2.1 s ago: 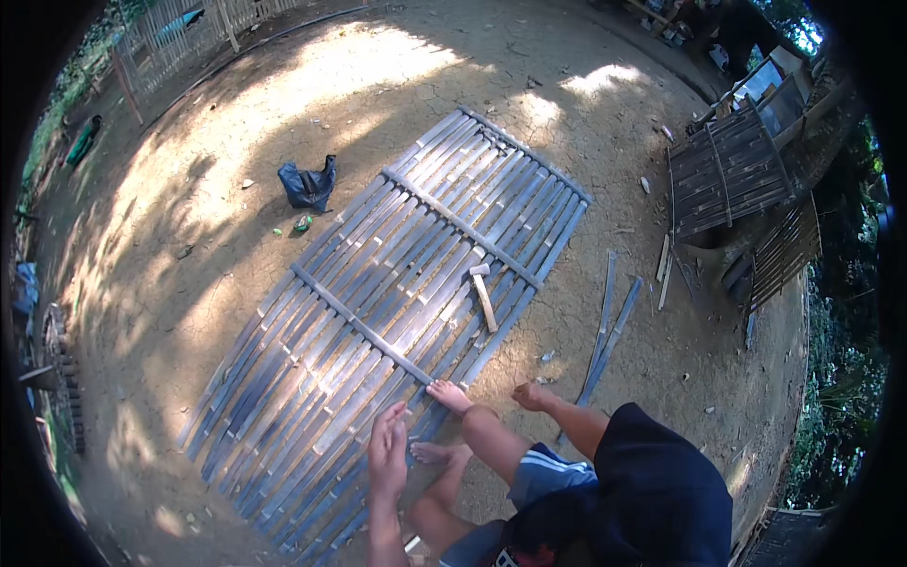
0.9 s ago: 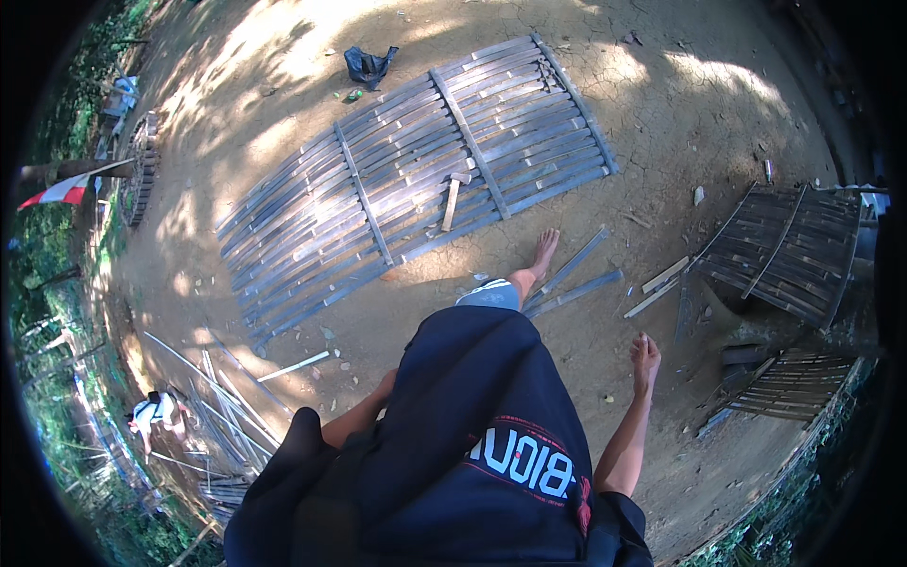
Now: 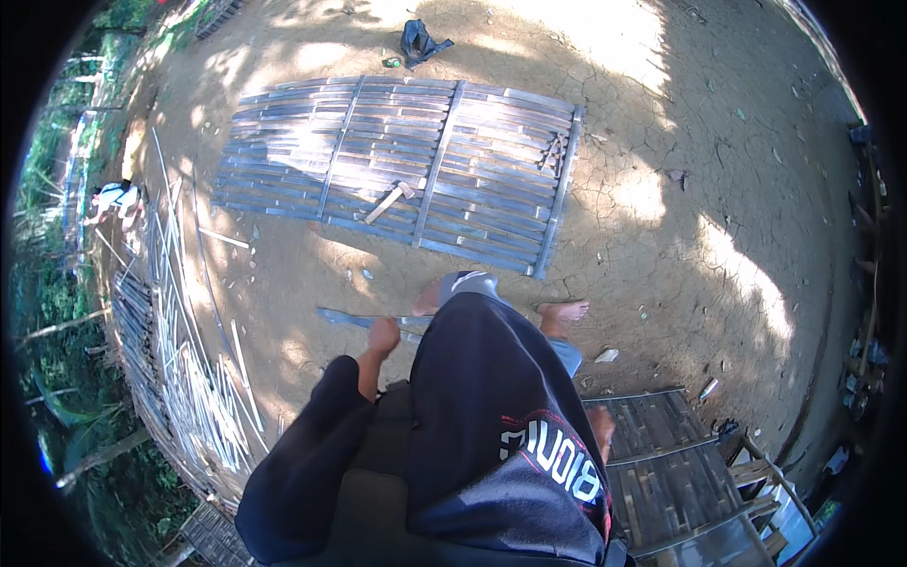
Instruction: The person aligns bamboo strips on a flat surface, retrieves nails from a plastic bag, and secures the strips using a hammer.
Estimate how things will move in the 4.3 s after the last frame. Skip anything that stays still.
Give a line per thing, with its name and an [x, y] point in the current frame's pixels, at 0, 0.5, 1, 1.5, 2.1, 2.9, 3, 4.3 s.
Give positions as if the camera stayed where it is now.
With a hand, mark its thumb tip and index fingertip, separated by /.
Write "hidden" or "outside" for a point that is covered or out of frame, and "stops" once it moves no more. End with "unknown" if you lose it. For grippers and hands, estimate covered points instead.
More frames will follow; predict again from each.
left hand: [396, 313]/[395, 328] [525, 321]/[522, 334] [625, 258]/[623, 260] [709, 241]/[700, 240] [696, 140]/[683, 139] [680, 60]/[672, 71] [676, 56]/[669, 67] outside
right hand: [605, 409]/[596, 412] [768, 255]/[762, 251] [746, 298]/[739, 305] [778, 74]/[772, 75] [751, 87]/[750, 95] outside outside outside

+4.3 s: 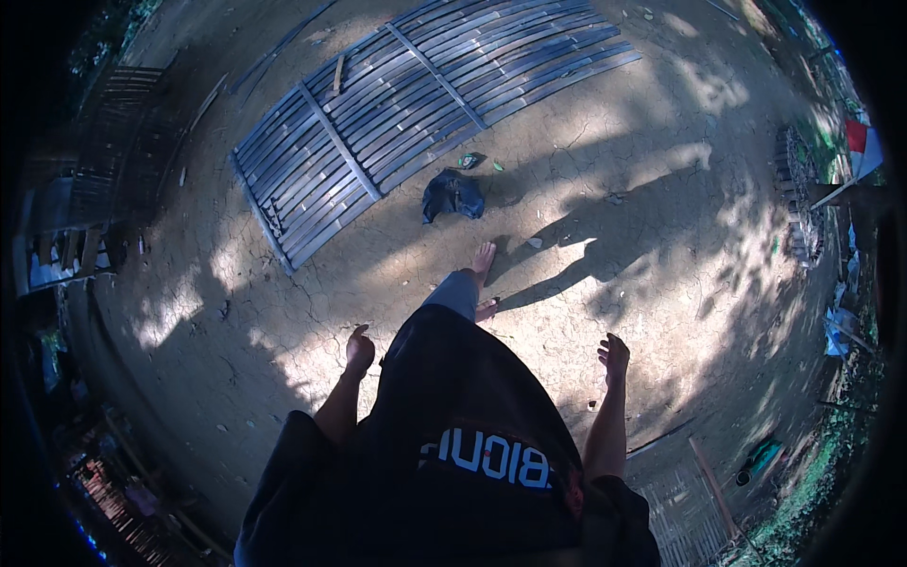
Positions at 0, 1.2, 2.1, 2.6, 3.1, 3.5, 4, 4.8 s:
left hand: [366, 341]/[366, 325] [491, 192]/[487, 205] [420, 90]/[415, 83] [420, 89]/[415, 83] [422, 88]/[415, 83] stops
right hand: [610, 334]/[606, 333] [538, 38]/[539, 45] [452, 71]/[449, 63] [451, 69]/[451, 62] [453, 70]/[452, 63] [451, 63]/[448, 55] [451, 67]/[449, 60] [455, 67]/[456, 61]

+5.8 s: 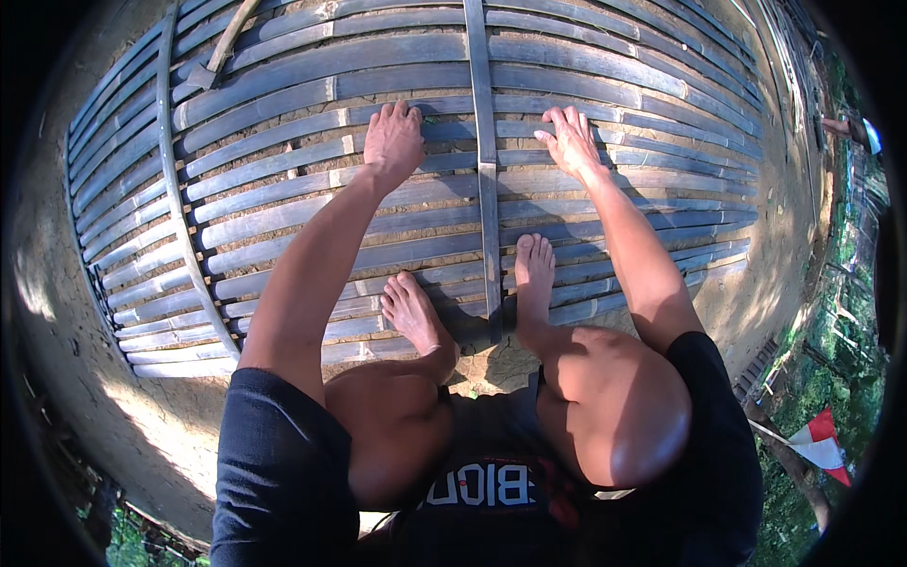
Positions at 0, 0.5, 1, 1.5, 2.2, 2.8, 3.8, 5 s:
black plastic bag: [367, 416] [367, 416] [367, 416] [367, 416] [367, 416] [377, 416] [274, 223] [270, 226]
long gray bamboo strip: [452, 132] [457, 132] [455, 166] [454, 163] hidden hidden hidden hidden
left hand: [417, 138]/[416, 120] [417, 143]/[417, 125] [429, 175]/[431, 154] [426, 173]/[438, 152] [248, 390]/[235, 385] [374, 406]/[377, 424] [276, 220]/[265, 217] [289, 196]/[285, 193]
right hand: [539, 134]/[546, 118] [540, 135]/[549, 120] [522, 168]/[533, 145] [523, 165]/[529, 145] [539, 148]/[547, 137] [474, 105]/[476, 90] [373, 169]/[368, 164] [424, 131]/[412, 134]

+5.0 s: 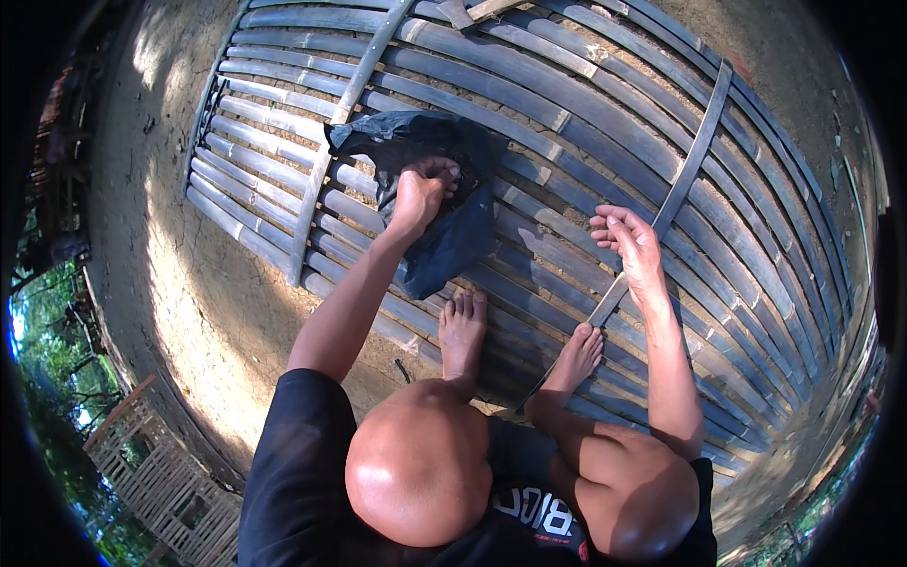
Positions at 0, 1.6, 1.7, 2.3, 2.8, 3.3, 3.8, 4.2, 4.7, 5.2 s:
wooden-handled hatchet hammer: [479, 10] [573, 24] [609, 38] [651, 333] [655, 326] [687, 267] [690, 258] [670, 316] [647, 316] [641, 305]
small metal nail: hidden [515, 240] [522, 240] [606, 241] [629, 234] [613, 229] [615, 228] [621, 263] stops
long gray bamboo strip: hidden hidden hidden [651, 240] [651, 240] [643, 239] [635, 238] [593, 246] stops
left hand: [457, 174]/[455, 168] [519, 242]/[519, 235] [523, 241]/[523, 234] [603, 247]/[606, 238] [628, 234]/[625, 236] [611, 233]/[616, 230] [613, 233]/[615, 228] [621, 262]/[619, 255] stops
right hand: [608, 217]/[595, 210] [601, 56]/[624, 42] [622, 74]/[641, 62] [633, 343]/[643, 334] [636, 337]/[630, 341] [667, 274]/[675, 275] [666, 265]/[674, 269] [650, 319]/[647, 321] [622, 330]/[626, 325] [624, 324]/[628, 325]

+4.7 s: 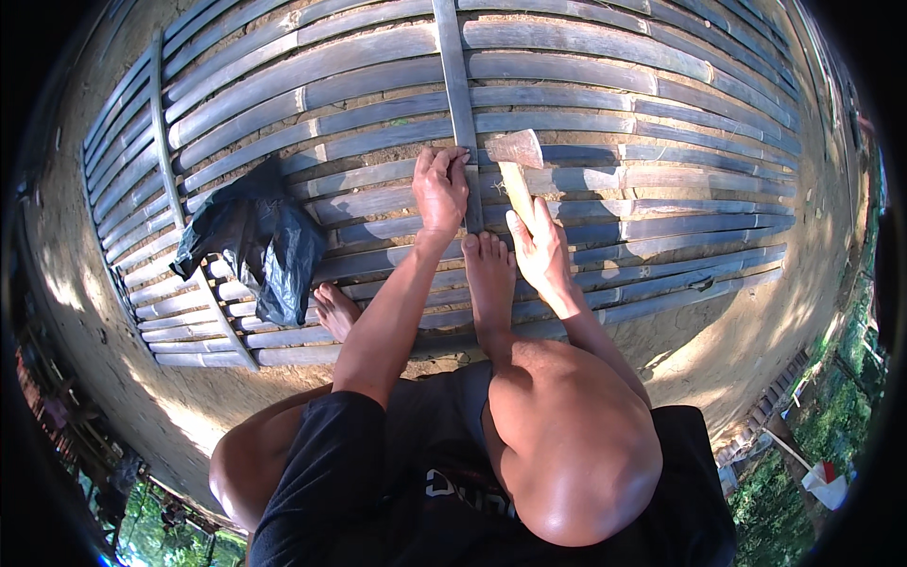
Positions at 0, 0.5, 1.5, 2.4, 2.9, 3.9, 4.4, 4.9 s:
wooden-handled hatchet hammer: [519, 187] [507, 182] [508, 180] [521, 178] [551, 174] [543, 148] [555, 151] [521, 183]
left hand: [459, 155]/[458, 151] [465, 155]/[460, 151] [465, 157]/[463, 152] [464, 159]/[466, 150] [438, 171]/[438, 149] [433, 172]/[446, 152] [428, 170]/[447, 148] [426, 170]/[447, 148]
right hand: [501, 220]/[516, 208] [506, 211]/[519, 206] [509, 216]/[520, 196] [508, 212]/[519, 203] [532, 200]/[540, 206] [530, 164]/[540, 166] [528, 162]/[532, 164] [516, 219]/[525, 207]

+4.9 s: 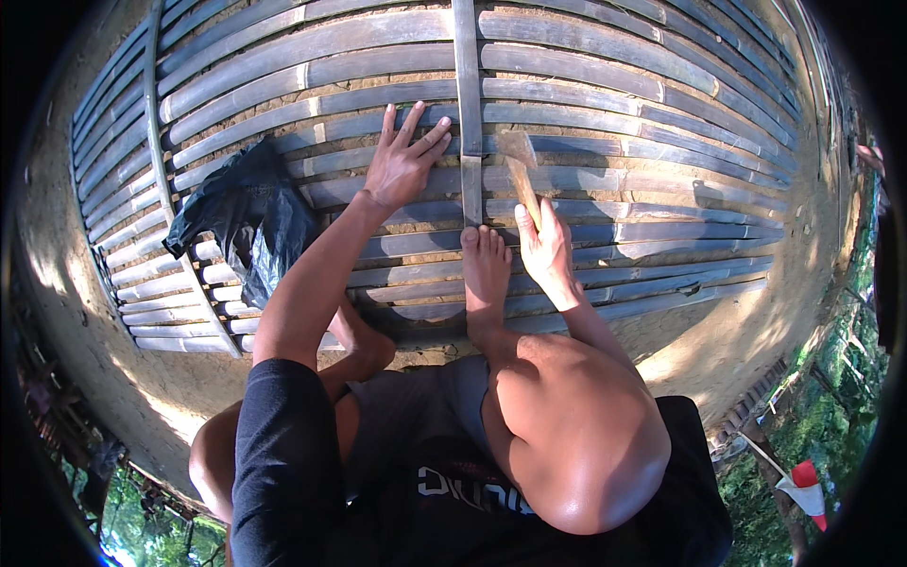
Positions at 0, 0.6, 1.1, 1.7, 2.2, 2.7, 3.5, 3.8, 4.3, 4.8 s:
wooden-handled hatchet hammer: [522, 177] [546, 187] [510, 171] [526, 188] [504, 167] [531, 188] [514, 203] [514, 173] [513, 161] [541, 204]
right hand: [515, 213]/[524, 202] [507, 211]/[516, 197] [505, 206]/[513, 194] [510, 221]/[514, 212] [499, 197]/[506, 187] [514, 214]/[522, 199] [521, 226]/[531, 211] [511, 197]/[524, 196] stops

